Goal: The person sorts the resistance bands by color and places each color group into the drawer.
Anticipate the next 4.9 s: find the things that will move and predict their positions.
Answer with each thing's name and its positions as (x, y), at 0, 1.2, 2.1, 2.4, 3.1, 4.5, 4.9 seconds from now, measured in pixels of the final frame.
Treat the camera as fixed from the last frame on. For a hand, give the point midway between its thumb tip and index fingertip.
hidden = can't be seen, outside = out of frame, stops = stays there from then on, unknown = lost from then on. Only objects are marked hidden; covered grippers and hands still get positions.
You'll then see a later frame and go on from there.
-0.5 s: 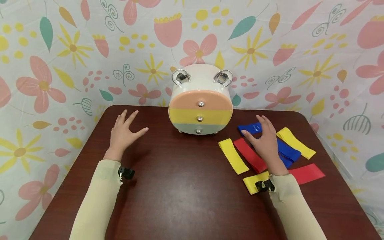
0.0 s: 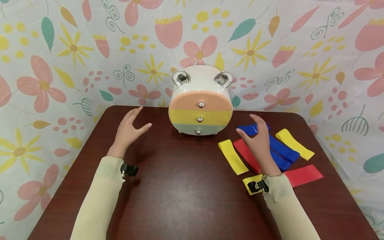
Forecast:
left hand: (152, 116) (165, 100) (177, 90) (179, 88) (181, 84) (183, 85) (184, 86)
right hand: (250, 122) (229, 117) (216, 111) (215, 110) (212, 108) (208, 106) (206, 106)

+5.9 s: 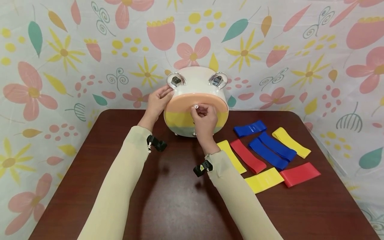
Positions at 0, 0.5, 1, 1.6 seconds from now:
right hand: (201, 106) (201, 108) (201, 111) (201, 114)

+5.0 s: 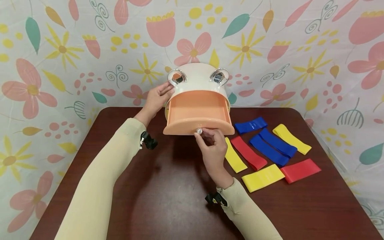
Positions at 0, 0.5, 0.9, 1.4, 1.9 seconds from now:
right hand: (204, 133) (206, 134) (224, 132) (252, 111) (263, 95)

